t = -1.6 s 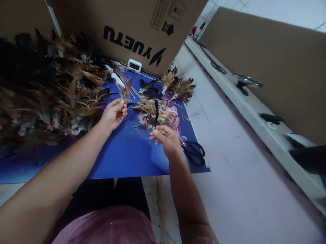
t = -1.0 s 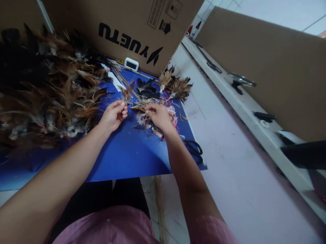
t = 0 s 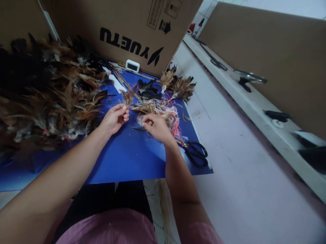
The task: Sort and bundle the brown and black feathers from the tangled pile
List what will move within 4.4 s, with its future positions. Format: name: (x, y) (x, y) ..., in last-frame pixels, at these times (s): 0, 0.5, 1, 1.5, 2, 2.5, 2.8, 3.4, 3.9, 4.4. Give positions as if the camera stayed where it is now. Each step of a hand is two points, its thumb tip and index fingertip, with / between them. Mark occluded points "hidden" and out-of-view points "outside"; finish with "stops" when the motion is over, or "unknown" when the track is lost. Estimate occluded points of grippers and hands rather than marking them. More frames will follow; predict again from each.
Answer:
small bunch of brown feathers: (128, 98) (129, 97) (131, 99) (139, 109) (143, 113) (144, 112) (144, 112) (144, 112) (145, 112) (146, 114)
small dark-tipped feather: (139, 129) (138, 129) (147, 123) (151, 118) hidden hidden hidden hidden hidden hidden
left hand: (128, 108)/(123, 110) (129, 109)/(124, 111) (131, 110)/(125, 112) (138, 118)/(134, 118) (140, 123)/(140, 120) (138, 121)/(137, 120) (142, 121)/(139, 122) (141, 121)/(139, 121) (143, 122)/(140, 124) (145, 122)/(140, 124)
right hand: (143, 123)/(143, 123) (145, 127)/(143, 128) (148, 119)/(148, 114) (151, 116)/(155, 109) (149, 116)/(155, 110) (147, 118)/(150, 113) (145, 118)/(146, 117) (148, 116)/(149, 115) (146, 118)/(148, 117) (148, 120)/(148, 120)

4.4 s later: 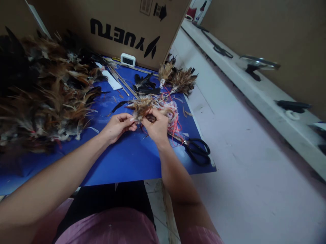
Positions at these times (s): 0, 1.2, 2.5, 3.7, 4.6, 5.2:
small bunch of brown feathers: (140, 110) (140, 112) (114, 93) (116, 93) (120, 96) (124, 100)
curved reddish-brown feather: hidden hidden hidden (139, 111) (132, 133) (132, 133)
left hand: (138, 120)/(135, 122) (139, 121)/(134, 123) (116, 105)/(114, 106) (119, 104)/(116, 106) (121, 107)/(119, 108) (124, 110)/(121, 112)
right hand: (142, 117)/(142, 117) (140, 119)/(139, 117) (150, 111)/(147, 109) (144, 105)/(148, 106) (147, 108)/(150, 103) (141, 110)/(141, 107)

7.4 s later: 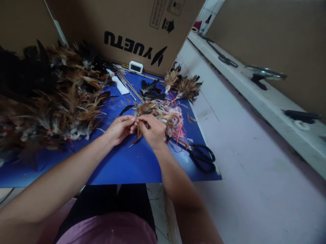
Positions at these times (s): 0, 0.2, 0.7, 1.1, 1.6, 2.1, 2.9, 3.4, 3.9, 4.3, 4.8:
small bunch of brown feathers: (140, 112) (140, 112) (131, 102) (128, 100) (124, 98) (126, 100) (125, 100) (127, 102) (126, 99) (124, 97) (124, 97)
curved reddish-brown feather: (138, 138) (138, 138) (138, 138) (138, 138) (138, 138) (138, 138) (134, 138) (130, 100) hidden hidden hidden
curved black feather: (126, 109) (126, 109) hidden hidden hidden hidden hidden hidden hidden hidden (137, 93)
left hand: (138, 119)/(136, 122) (139, 120)/(135, 123) (133, 114)/(128, 117) (131, 111)/(127, 115) (127, 109)/(123, 113) (128, 110)/(125, 113) stops
right hand: (141, 120)/(136, 120) (142, 117)/(142, 115) (153, 110)/(152, 109) (147, 114)/(146, 112) (147, 125)/(144, 126) (149, 127)/(147, 129) (140, 131)/(138, 134) (122, 109)/(126, 107) (117, 110)/(113, 109) (150, 111)/(144, 108) (154, 104)/(153, 103)

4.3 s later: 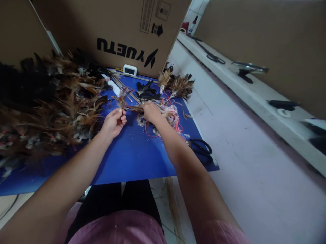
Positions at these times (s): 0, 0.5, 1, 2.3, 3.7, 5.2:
small bunch of brown feathers: (122, 100) (121, 100) (121, 100) (130, 105) (138, 109) (140, 112)
curved black feather: hidden (133, 95) (132, 117) stops
left hand: (124, 111)/(121, 111) (124, 110)/(121, 111) (124, 111)/(121, 112) (131, 114)/(128, 117) (137, 120)/(135, 123) (137, 120)/(135, 124)
right hand: (147, 111)/(141, 109) (150, 104)/(149, 104) (156, 116)/(157, 111) (143, 111)/(145, 110) (139, 117)/(137, 117) (140, 117)/(143, 114)

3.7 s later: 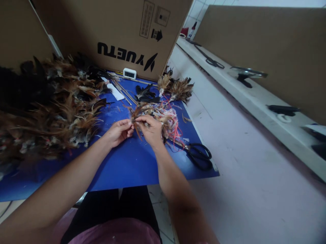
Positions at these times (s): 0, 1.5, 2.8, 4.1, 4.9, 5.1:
small bunch of brown feathers: (136, 113) (138, 116) (137, 115) (132, 111) (122, 105) (124, 106)
left hand: (135, 124)/(133, 127) (135, 124)/(133, 128) (133, 123)/(131, 124) (130, 119)/(127, 122) (122, 114)/(119, 116) (124, 115)/(121, 117)
right hand: (137, 122)/(135, 122) (138, 121)/(141, 118) (135, 121)/(140, 116) (129, 123)/(129, 120) (160, 136)/(156, 136) (159, 143)/(156, 140)

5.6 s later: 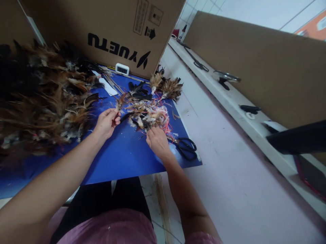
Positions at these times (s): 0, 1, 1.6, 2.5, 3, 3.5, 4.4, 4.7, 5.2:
small bunch of brown feathers: (121, 102) (120, 100) (115, 99) (127, 118) (130, 117) (132, 115) (121, 95) (123, 96) (123, 97)
left hand: (120, 111)/(117, 113) (120, 109)/(117, 111) (115, 108)/(112, 109) (126, 124)/(124, 127) unknown
right hand: (149, 134)/(148, 136) (157, 129)/(152, 128) (142, 120)/(140, 121) (143, 117)/(143, 116) (123, 116)/(86, 91) (144, 137)/(139, 136) (157, 105)/(153, 105) (154, 106)/(153, 106) (161, 97)/(161, 97)

